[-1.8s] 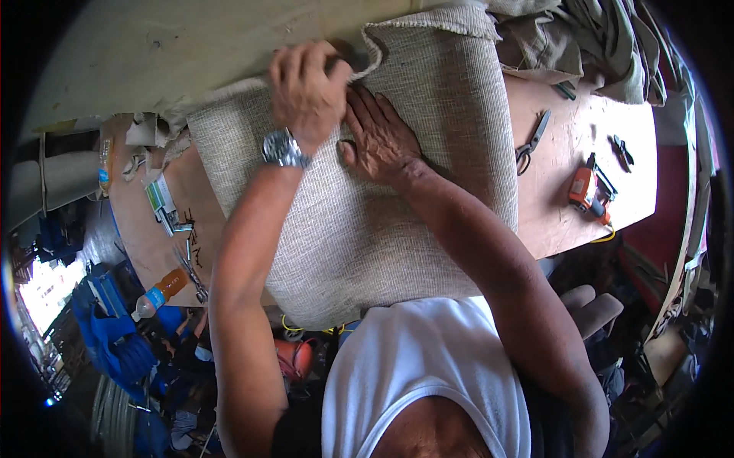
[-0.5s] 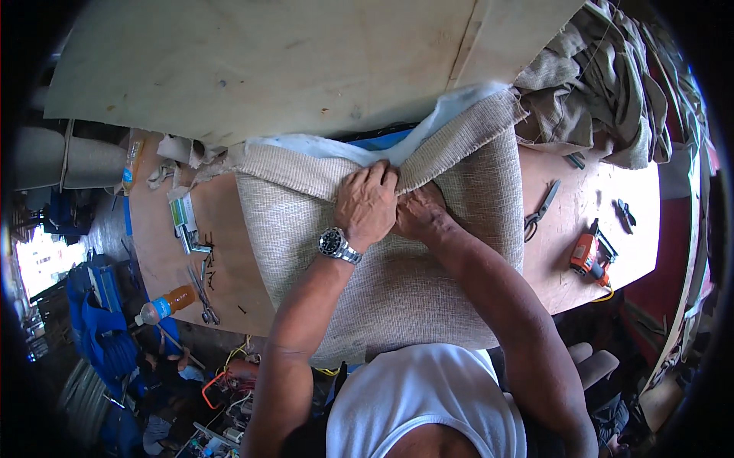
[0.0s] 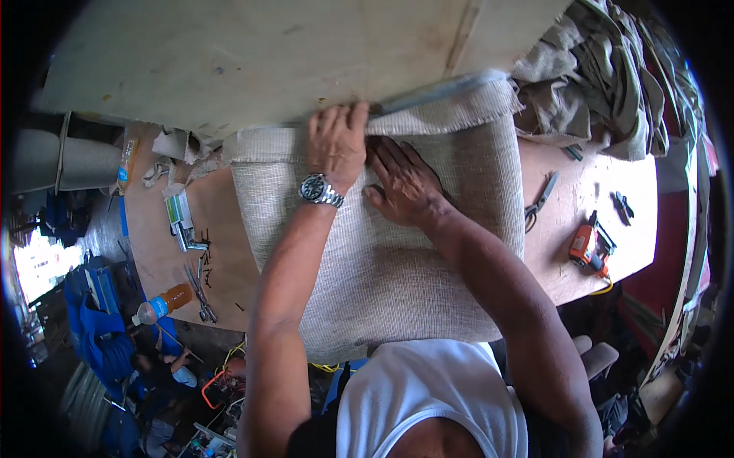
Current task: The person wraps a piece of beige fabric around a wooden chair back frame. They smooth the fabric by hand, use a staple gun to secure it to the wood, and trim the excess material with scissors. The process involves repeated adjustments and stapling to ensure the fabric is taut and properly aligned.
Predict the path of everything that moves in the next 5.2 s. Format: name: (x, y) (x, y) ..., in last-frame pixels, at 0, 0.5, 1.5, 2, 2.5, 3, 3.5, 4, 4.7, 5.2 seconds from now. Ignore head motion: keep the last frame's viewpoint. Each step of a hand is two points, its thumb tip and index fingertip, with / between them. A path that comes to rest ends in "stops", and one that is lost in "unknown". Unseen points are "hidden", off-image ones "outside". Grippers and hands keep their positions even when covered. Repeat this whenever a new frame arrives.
black-handled scissors: (539, 204) (539, 204) (539, 204) (538, 202) (575, 223) (389, 204) (382, 175) (382, 168) (386, 192) (381, 209)
beige woven upholstery fabric: (381, 235) (388, 229) (398, 241) (396, 224) (394, 229) (392, 221) (391, 222) (398, 222) (390, 234) (387, 239)
left hand: (355, 133)/(360, 109) (371, 165)/(362, 138) (363, 169)/(360, 134) (368, 140)/(345, 122) (374, 133)/(358, 113) (363, 133)/(359, 127) (366, 136)/(362, 128) (379, 150)/(378, 141) (372, 158)/(375, 151) (370, 168)/(366, 165)
right hand: (371, 190)/(372, 152) (383, 168)/(367, 143) (360, 159)/(359, 145) (519, 211)/(526, 216) (555, 243)/(552, 243) (407, 206)/(399, 233) (388, 169)/(391, 198) (395, 174)/(384, 183) (389, 203)/(391, 216) (387, 219)/(387, 235)

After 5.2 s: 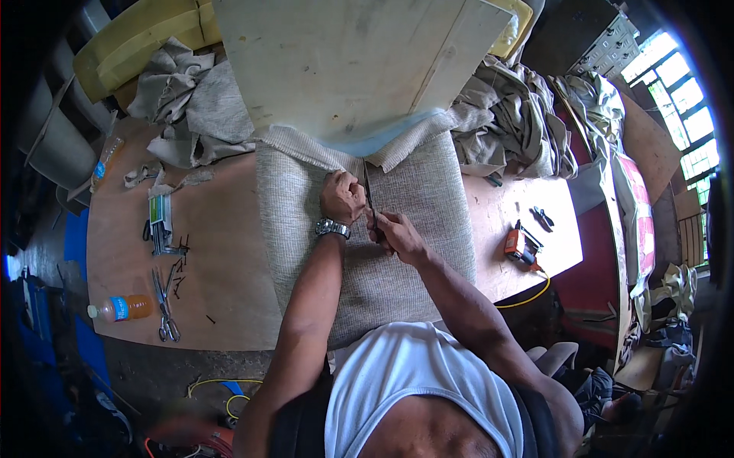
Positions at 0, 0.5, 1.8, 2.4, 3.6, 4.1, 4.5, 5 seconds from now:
black-handled scissors: (370, 204) (370, 193) (357, 194) (339, 176) (332, 187) (339, 187) (309, 183) (293, 179)
beige woven upholstery fabric: (366, 240) (365, 239) (366, 230) (365, 236) (366, 234) (364, 233) (366, 227) (365, 226)
left hand: (356, 184)/(353, 181) (355, 184)/(353, 181) (309, 144)/(317, 135) (314, 154)/(322, 143) (315, 178)/(318, 175) (272, 134)/(287, 122) (277, 149)/(290, 135) (282, 167)/(284, 159)
right hand: (374, 211)/(370, 230) (373, 196)/(372, 219) (379, 201)/(354, 235) (347, 172)/(332, 210) (329, 195)/(330, 220) (340, 194)/(335, 221) (327, 183)/(294, 228) (286, 191)/(276, 220)

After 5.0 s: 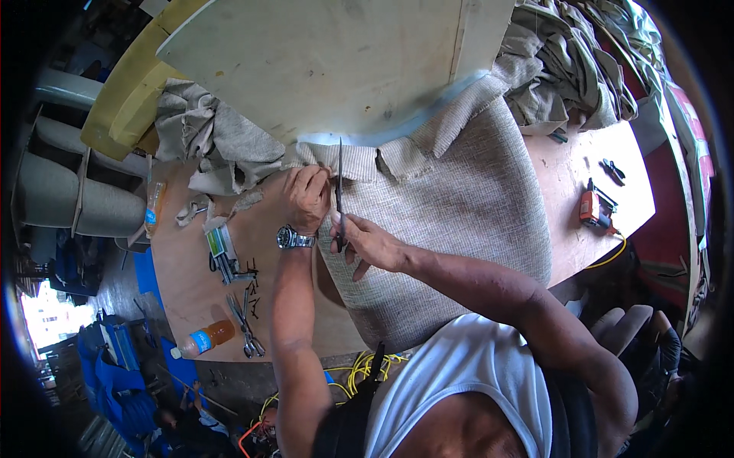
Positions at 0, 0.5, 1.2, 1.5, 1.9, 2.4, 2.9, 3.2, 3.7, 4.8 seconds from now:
black-handled scissors: (339, 195) (343, 205) (353, 199) (450, 209) (511, 210) (472, 149) (481, 163) (474, 155) (472, 152) (508, 123)
beige woven upholstery fabric: (430, 223) (432, 226) (432, 223) (433, 226) (434, 210) (436, 215) (433, 223) (433, 222) (434, 222) (447, 202)
left hand: (326, 180)/(326, 172) (316, 179)/(317, 175) (332, 169)/(330, 156) (406, 146)/(390, 116) (417, 107)/(421, 91) (443, 148)/(448, 143) (448, 163)/(451, 158) (453, 171)/(452, 165) (451, 167)/(449, 164) (451, 83)/(450, 78)
right hand: (335, 213)/(334, 237) (340, 224)/(349, 242) (349, 206)/(359, 225) (446, 226)/(456, 243) (520, 228)/(510, 251) (477, 160)/(492, 190) (485, 179)/(496, 191) (480, 175)/(498, 189) (479, 167)/(494, 184) (519, 130)/(519, 166)

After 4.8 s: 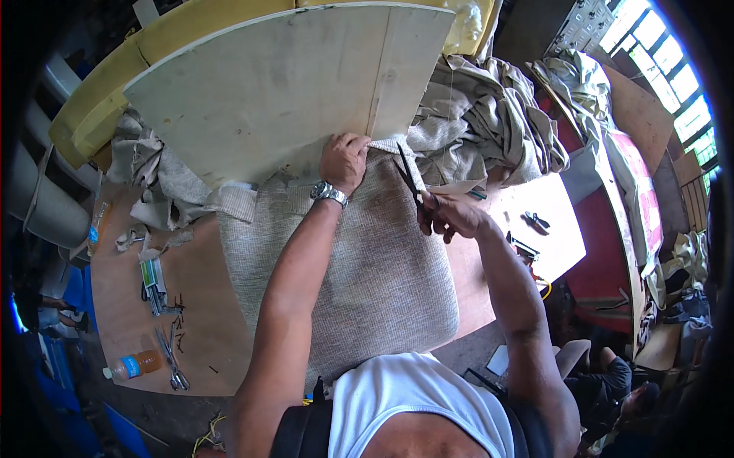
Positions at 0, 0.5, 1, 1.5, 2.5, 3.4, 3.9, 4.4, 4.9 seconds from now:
black-handled scissors: (412, 185) (411, 185) (409, 194) (410, 191) (465, 233) (475, 284) stops
beige woven upholstery fabric: (346, 258) (349, 258) (350, 265) (348, 262) (338, 258) (323, 272) (341, 277) stops
left hand: (368, 147)/(368, 142) (373, 153)/(370, 148) (386, 205)/(390, 195) (386, 205)/(390, 197) (322, 166)/(311, 145) (235, 349)/(251, 342) (242, 290)/(218, 276) (278, 256)/(256, 229) (296, 231)/(275, 206)
right hand: (424, 192)/(425, 225) (424, 187)/(426, 221) (410, 213)/(426, 218) (415, 213)/(433, 222) (454, 251)/(465, 256) (455, 296)/(450, 270) (398, 270)/(429, 213) (389, 244)/(399, 195) (407, 305)/(426, 263)

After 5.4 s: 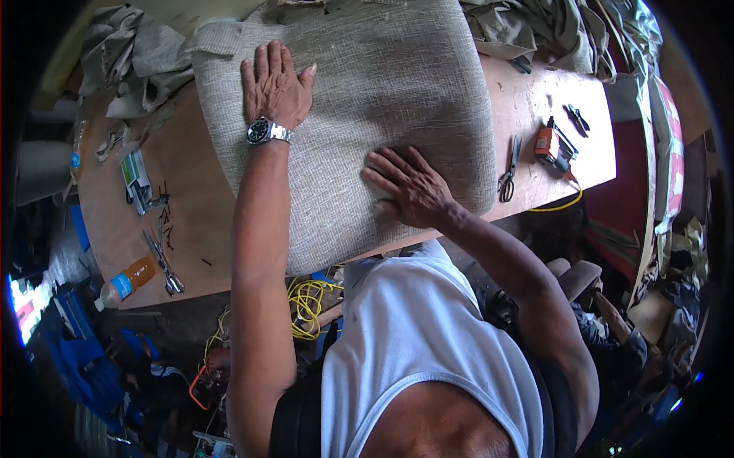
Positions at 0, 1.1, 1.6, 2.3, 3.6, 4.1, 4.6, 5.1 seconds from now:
beige woven upholstery fabric: (356, 126) (350, 135) (356, 143) (353, 134) (332, 110) (332, 117) (333, 118) (336, 111)
left hand: (309, 69)/(280, 45) (349, 75)/(339, 50) (356, 56)/(335, 36) (315, 13)/(301, 15) unknown
right hand: (380, 206)/(367, 169) (329, 41)/(326, 36) (418, 274)/(402, 249) (365, 176)/(359, 147) (332, 94)/(334, 64) (319, 66)/(321, 41) (309, 48)/(319, 40) (305, 55)/(311, 31)

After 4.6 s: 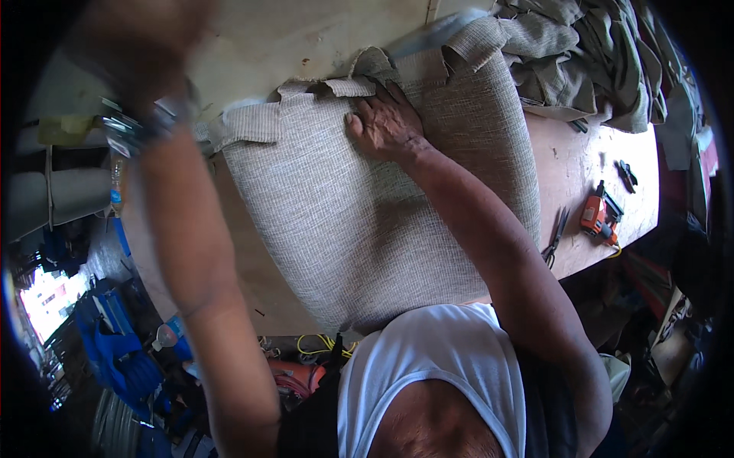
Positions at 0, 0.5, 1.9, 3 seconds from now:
right hand: (357, 115)/(368, 98) (352, 121)/(358, 87) (354, 110)/(353, 94) (384, 145)/(370, 133)

